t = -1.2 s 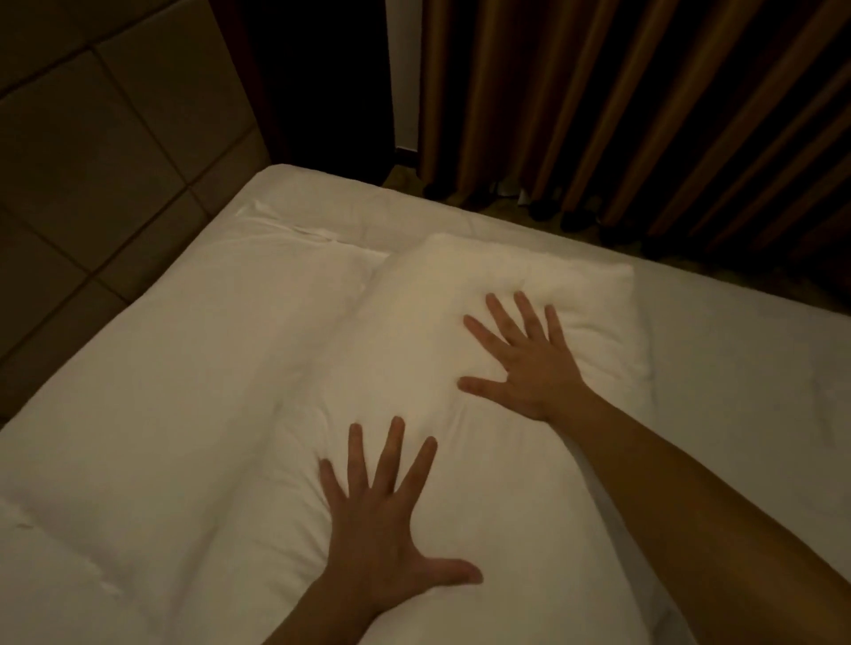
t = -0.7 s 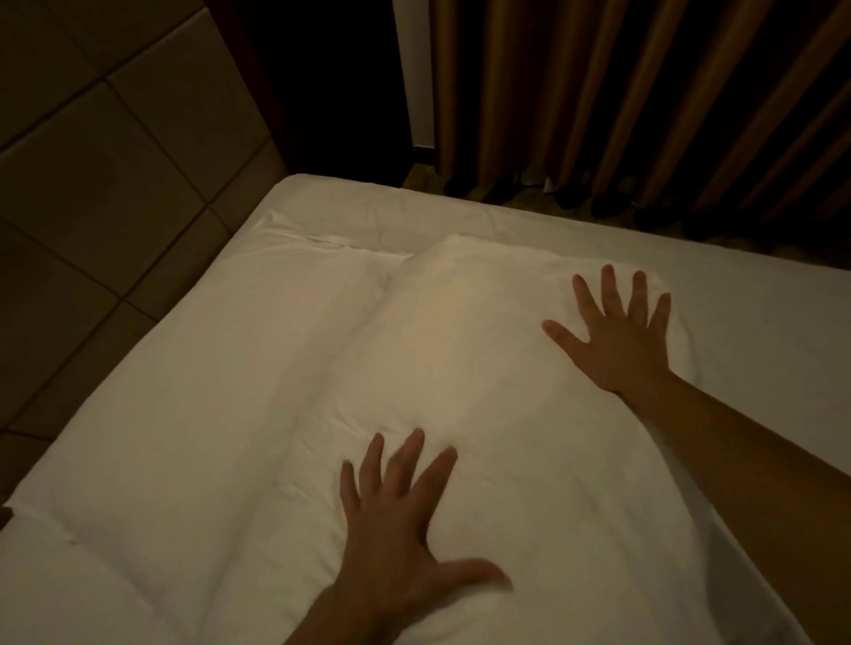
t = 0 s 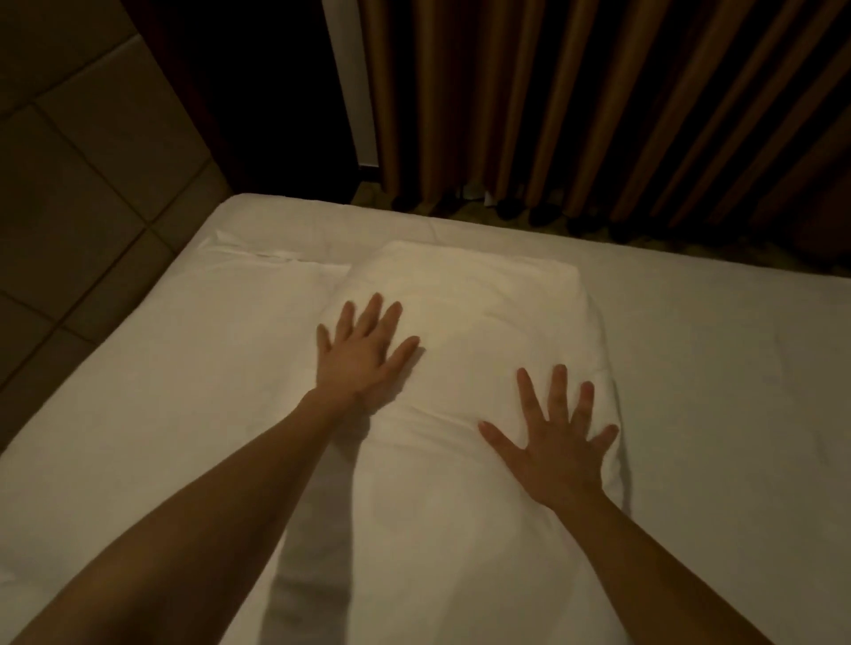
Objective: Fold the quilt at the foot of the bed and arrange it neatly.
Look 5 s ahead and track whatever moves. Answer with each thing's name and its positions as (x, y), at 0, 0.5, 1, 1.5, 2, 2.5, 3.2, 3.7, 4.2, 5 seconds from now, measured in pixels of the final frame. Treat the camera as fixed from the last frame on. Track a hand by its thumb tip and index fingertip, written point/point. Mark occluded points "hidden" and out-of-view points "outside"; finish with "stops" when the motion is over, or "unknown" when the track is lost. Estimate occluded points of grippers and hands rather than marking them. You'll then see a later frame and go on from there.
white pillow with flanged edge: (166, 412) (166, 412) (178, 388) (111, 405) outside outside (451, 537) (465, 440) (437, 407) (449, 414)
left hand: (390, 344)/(367, 309) (126, 423)/(62, 422) (132, 423)/(103, 456) (33, 404)/(11, 444) outside outside (313, 463)/(269, 447) (401, 332)/(325, 321) (334, 277)/(287, 306) (343, 334)/(292, 361)
right hand: (486, 422)/(529, 371) (160, 390)/(180, 317) (164, 402)/(201, 373) (55, 358)/(144, 343) outside (65, 300)/(348, 310) (409, 417)/(438, 335) (555, 333)/(637, 321) (525, 290)/(610, 287) (573, 395)/(604, 414)

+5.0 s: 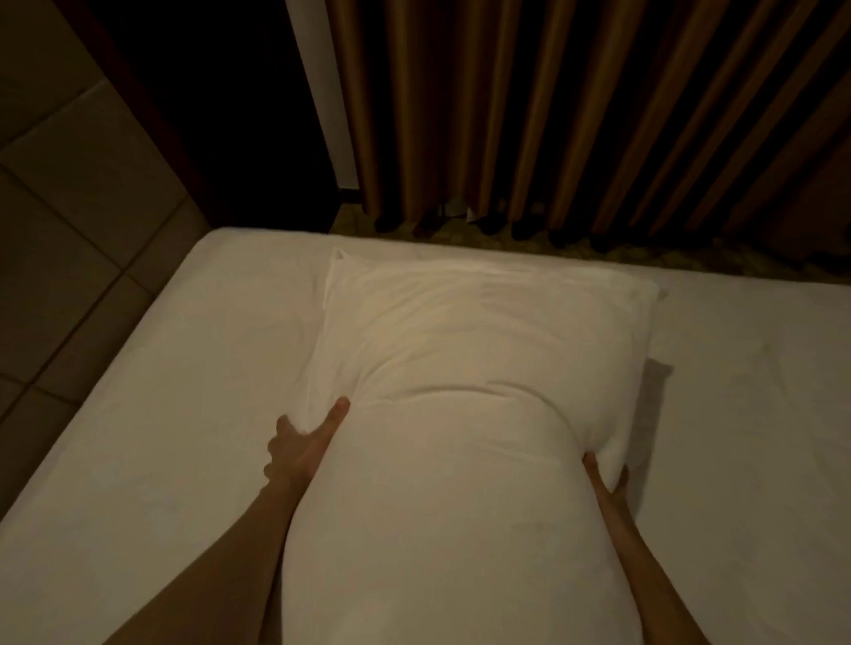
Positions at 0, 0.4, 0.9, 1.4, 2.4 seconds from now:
white pillow with flanged edge: (459, 465) (459, 472) (378, 445) (59, 358) (33, 454)
left hand: (345, 396)/(290, 418) (352, 408)/(303, 442) (243, 385)/(225, 434) outside (11, 404)/(14, 371)
right hand: (592, 454)/(616, 454) (571, 458)/(595, 466) unknown

